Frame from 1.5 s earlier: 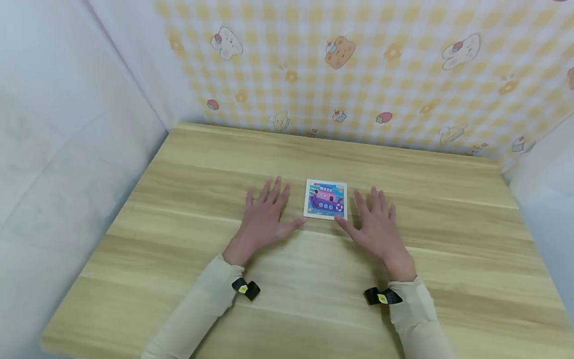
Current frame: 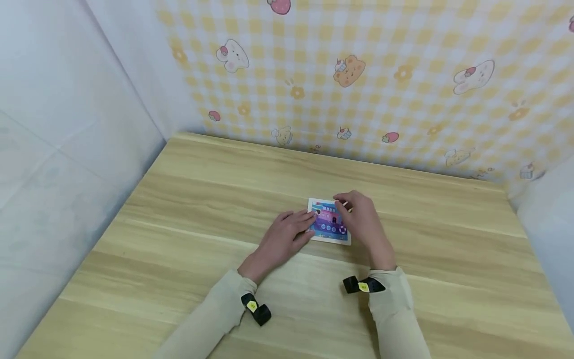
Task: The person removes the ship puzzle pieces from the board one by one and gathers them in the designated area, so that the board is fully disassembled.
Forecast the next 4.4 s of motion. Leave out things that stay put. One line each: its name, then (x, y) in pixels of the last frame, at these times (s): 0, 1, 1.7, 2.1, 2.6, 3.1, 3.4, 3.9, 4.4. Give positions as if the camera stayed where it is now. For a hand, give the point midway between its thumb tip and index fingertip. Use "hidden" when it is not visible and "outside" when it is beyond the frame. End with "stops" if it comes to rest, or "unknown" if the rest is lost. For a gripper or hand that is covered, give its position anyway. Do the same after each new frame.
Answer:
blue and white striped corner puzzle piece: (317, 207) (317, 208) (317, 208) (317, 207) (318, 207) (317, 208) (318, 208) (319, 207) (349, 210)
right hand: (332, 202) (317, 208) (317, 207) (317, 206) (318, 203) (315, 204) (315, 202) (319, 204) (354, 205)

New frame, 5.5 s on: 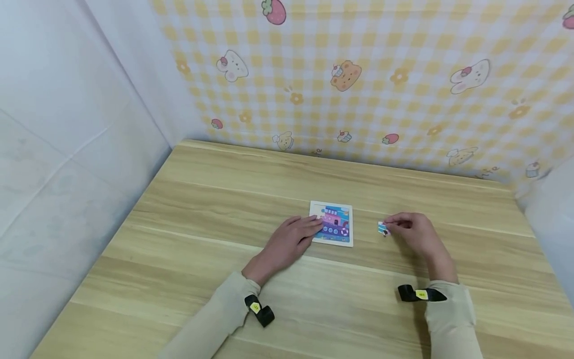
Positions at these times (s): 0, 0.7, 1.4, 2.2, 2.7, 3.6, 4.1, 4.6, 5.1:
blue puzzle piece with ship windows: (331, 211) (331, 211) (331, 211) (329, 212) (330, 210) (330, 210) (330, 210) (333, 210) (375, 216)
right hand: (385, 225) (390, 221) (340, 204) (320, 214) (324, 211) (333, 209) (334, 208) (337, 206) (380, 215)

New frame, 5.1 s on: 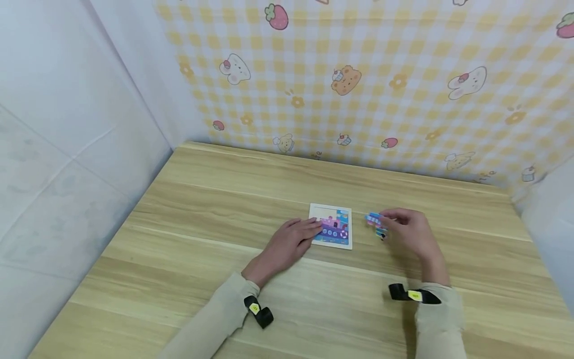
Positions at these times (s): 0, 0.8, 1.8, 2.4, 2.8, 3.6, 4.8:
blue puzzle piece with ship windows: (374, 218) (410, 237) stops
right hand: (379, 217) (414, 236) (413, 234) (415, 233) (418, 224) (342, 211) (336, 220)

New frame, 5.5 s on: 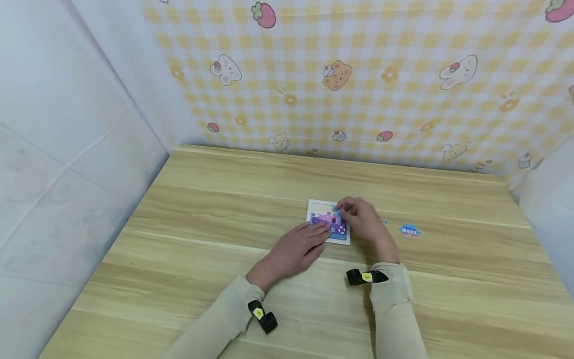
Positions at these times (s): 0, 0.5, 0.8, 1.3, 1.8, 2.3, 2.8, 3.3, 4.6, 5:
blue sky corner puzzle piece: (337, 210) (338, 210) (346, 206) (388, 215) (433, 229) (436, 235) stops
right hand: (337, 210) (341, 207) (348, 203) (392, 212) (436, 226) (441, 233) (441, 232) (443, 232) (340, 203) (314, 213)

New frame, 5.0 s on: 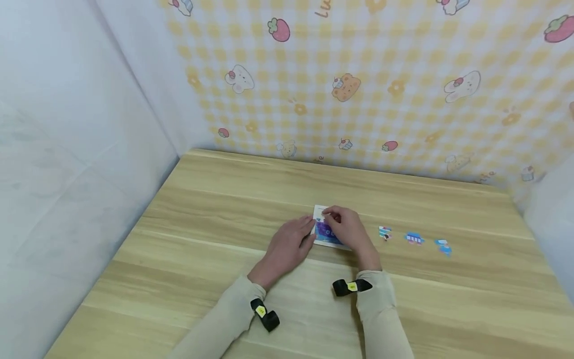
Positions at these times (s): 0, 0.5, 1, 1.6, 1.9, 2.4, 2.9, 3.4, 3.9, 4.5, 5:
purple ship bow puzzle piece: (320, 224) (321, 223) (323, 222) (323, 223) (323, 223) (323, 223) (323, 223) (323, 222) (336, 219) (379, 247) (384, 250)
right hand: (321, 217) (316, 223) (317, 222) (320, 224) (321, 223) (321, 223) (321, 223) (321, 221) (335, 214) (383, 246) (386, 246)

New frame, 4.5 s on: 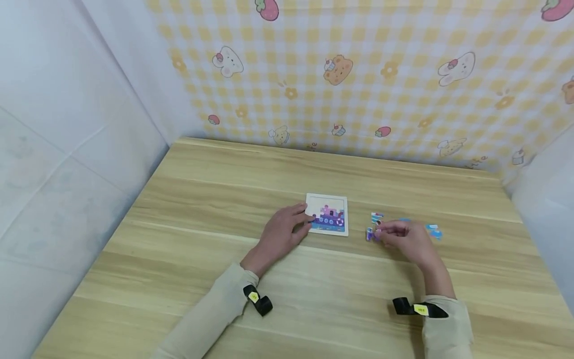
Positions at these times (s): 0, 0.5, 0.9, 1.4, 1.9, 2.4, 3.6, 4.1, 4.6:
right hand: (375, 232) (378, 233) (378, 233) (378, 233) (379, 231) (351, 214) (320, 212) (320, 209) (323, 205)

